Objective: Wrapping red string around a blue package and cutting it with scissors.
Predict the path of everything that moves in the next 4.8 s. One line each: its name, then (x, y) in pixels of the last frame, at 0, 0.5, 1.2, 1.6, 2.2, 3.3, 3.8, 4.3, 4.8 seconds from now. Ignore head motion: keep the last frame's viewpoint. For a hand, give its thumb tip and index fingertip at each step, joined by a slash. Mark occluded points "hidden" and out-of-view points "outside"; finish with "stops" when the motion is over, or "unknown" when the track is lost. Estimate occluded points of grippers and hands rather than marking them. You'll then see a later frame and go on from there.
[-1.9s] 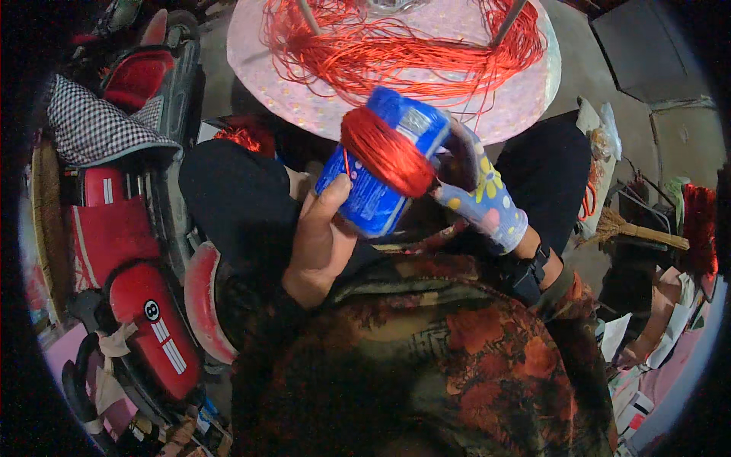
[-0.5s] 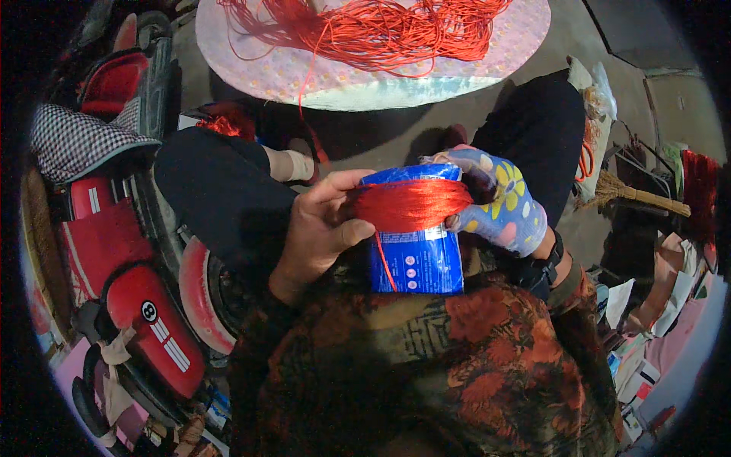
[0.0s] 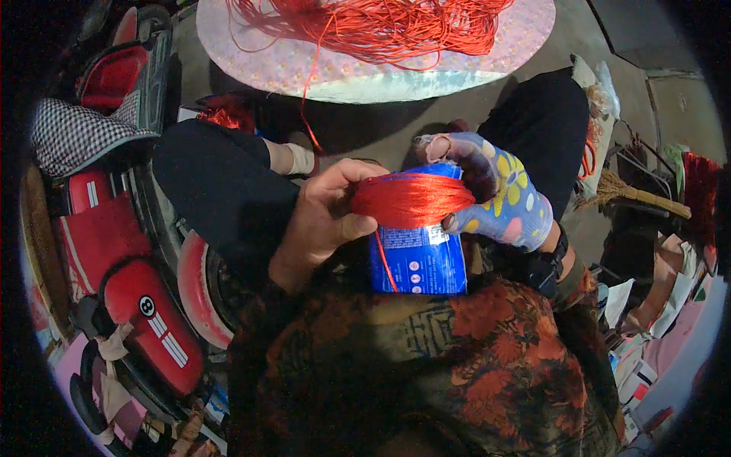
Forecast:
blue plastic package: (416, 232) (417, 233) (404, 229) (413, 216) (341, 212) (306, 264) stops
coiled bundle of red string: (412, 200) (413, 192) (396, 151) (410, 128) (467, 107) (382, 186) (388, 167) (346, 159) (362, 162)
left hand: (377, 227)/(383, 176) (387, 236)/(388, 150) (363, 166)/(386, 131) (358, 140)/(372, 113) (339, 231)/(346, 131) (384, 200)/(383, 121) (378, 182)/(367, 118) (399, 178)/(374, 75) (385, 191)/(388, 161)
right hand: (444, 235)/(432, 144) (446, 246)/(423, 154) (427, 173)/(396, 120) (435, 145)/(416, 104) (512, 86)/(486, 55) (390, 210)/(379, 162) (426, 168)/(425, 140) (361, 173)/(358, 157) (382, 165)/(386, 146)

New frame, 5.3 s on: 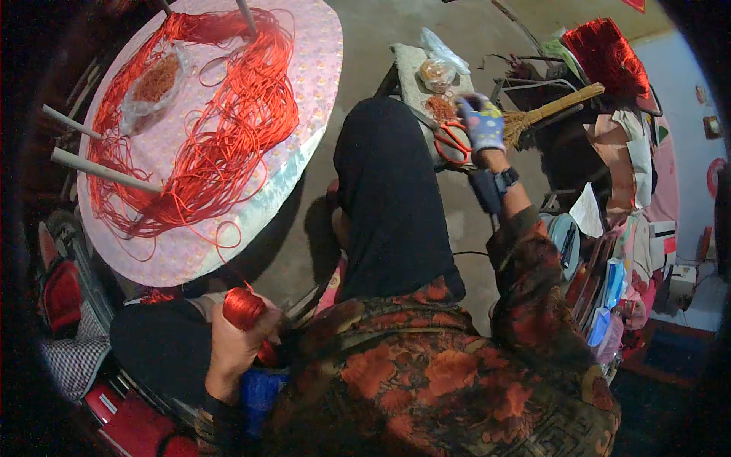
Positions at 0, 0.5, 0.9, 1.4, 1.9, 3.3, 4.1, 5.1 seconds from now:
coiled bundle of red string: (248, 318) (238, 310) (228, 314) (214, 322) (215, 321) (223, 325) (217, 323) (239, 306)
thin rubber band: hidden hidden hidden hidden (231, 330) (247, 306) (240, 302) (231, 296)
left hand: (275, 309)/(271, 312) (261, 296)/(256, 301) (250, 300)/(247, 305) (231, 304)/(226, 294) (222, 305)/(229, 302) (236, 311)/(237, 317) (217, 304)/(225, 308) (244, 295)/(246, 284)
right hand: (459, 99)/(461, 98) (461, 117)/(466, 116) (480, 101)/(479, 100) (301, 208)/(300, 200) (239, 318)/(236, 312) (266, 309)/(265, 302) (264, 291)/(264, 285) (267, 308)/(232, 305)

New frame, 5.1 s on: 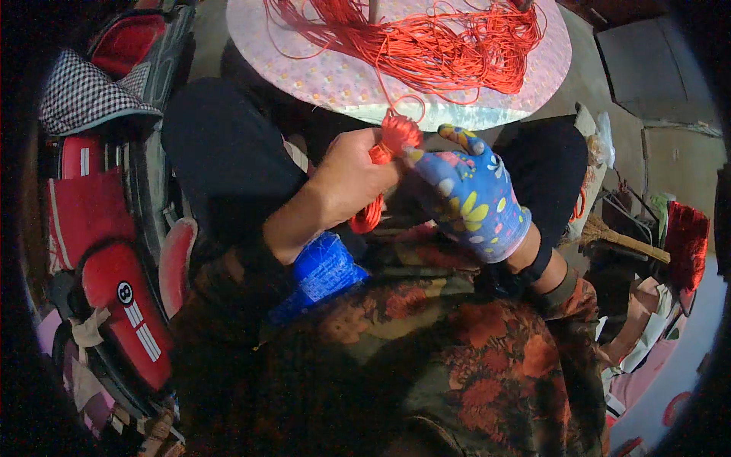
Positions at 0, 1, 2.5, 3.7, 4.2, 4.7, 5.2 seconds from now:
coiled bundle of red string: (383, 168) (382, 157) (404, 195) (316, 151) (286, 165) (270, 151) (287, 155)
orange-handled scissors: (579, 201) (579, 201) hidden (617, 182) (448, 210) (409, 174) (397, 174)
thin rubber band: (396, 153) (421, 148) hidden hidden hidden hidden hidden
left hand: (407, 164)/(406, 157) (405, 133)/(411, 152) (418, 187)/(409, 180) (322, 112)/(342, 108) (260, 129)/(266, 154) (253, 114)/(258, 142) (275, 105)/(280, 140)
right hand: (426, 192)/(413, 159) (466, 141)/(456, 129) (590, 154)/(596, 142) (596, 184)/(601, 177) (472, 239)/(440, 221) (423, 213)/(395, 193) (420, 229)/(396, 184)

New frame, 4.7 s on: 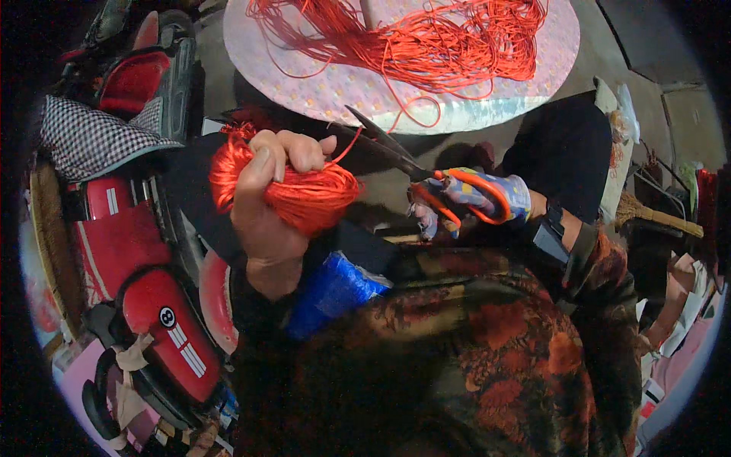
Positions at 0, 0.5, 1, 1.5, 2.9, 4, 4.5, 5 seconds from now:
coiled bundle of red string: (286, 183) (305, 181) (300, 178) (310, 177) (316, 176) (357, 191) (337, 189) (336, 186)
orange-handled scissors: (432, 181) (418, 184) (419, 187) (417, 183) (445, 184) (515, 152) (612, 174) (609, 188)
left hand: (262, 151)/(273, 175) (283, 136)/(294, 169) (263, 129)/(286, 159) (283, 128)/(304, 155) (359, 164)/(339, 176) (402, 184)/(396, 185) (393, 161)/(391, 154) (359, 145)/(372, 146)
right hand: (450, 218)/(420, 200) (448, 235)/(419, 193) (444, 238)/(421, 199) (439, 233)/(420, 194) (481, 211)/(447, 203) (550, 170)/(496, 215) (607, 172)/(617, 170) (624, 150)/(635, 140)

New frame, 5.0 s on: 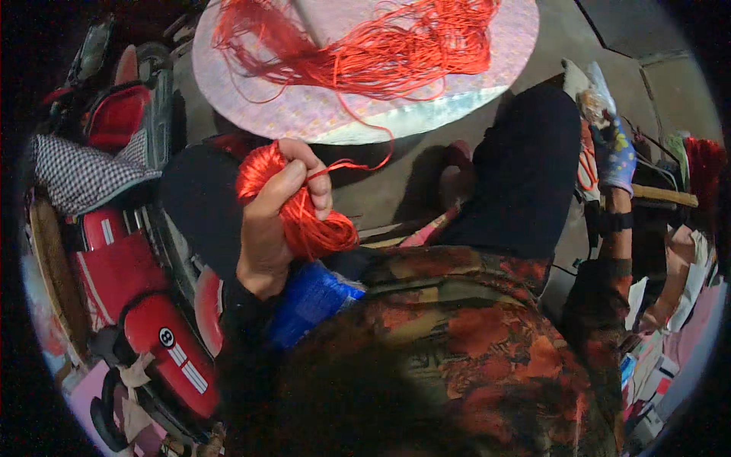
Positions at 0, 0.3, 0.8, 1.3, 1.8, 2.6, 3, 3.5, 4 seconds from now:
blue plastic package: (313, 303) (313, 303) (313, 303) (313, 303) (313, 303) (310, 299) (310, 298) (339, 289) (229, 222)
coiled bundle of red string: (295, 203) (285, 211) (160, 215) (173, 221) (192, 228) (192, 228) (192, 228) (192, 228) hidden
loose strand of red string: hidden (343, 118) (383, 164) (350, 185) (309, 319) (318, 306) (317, 304) (321, 276) (308, 205)
left hand: (296, 165)/(311, 164) (272, 190)/(290, 183) (111, 200)/(118, 185) (223, 235)/(203, 184) (276, 352)/(242, 310) (287, 319)/(274, 298) (298, 325)/(279, 298) (321, 338)/(295, 279) (200, 295)/(203, 236)
right hand: (597, 126)/(607, 113) (371, 213)/(346, 140) (390, 192)/(395, 202) (354, 260)/(338, 247) (354, 310)/(333, 300) (352, 289)/(339, 284) (347, 285)/(343, 279) (338, 241)/(324, 236) (362, 204)/(357, 198)

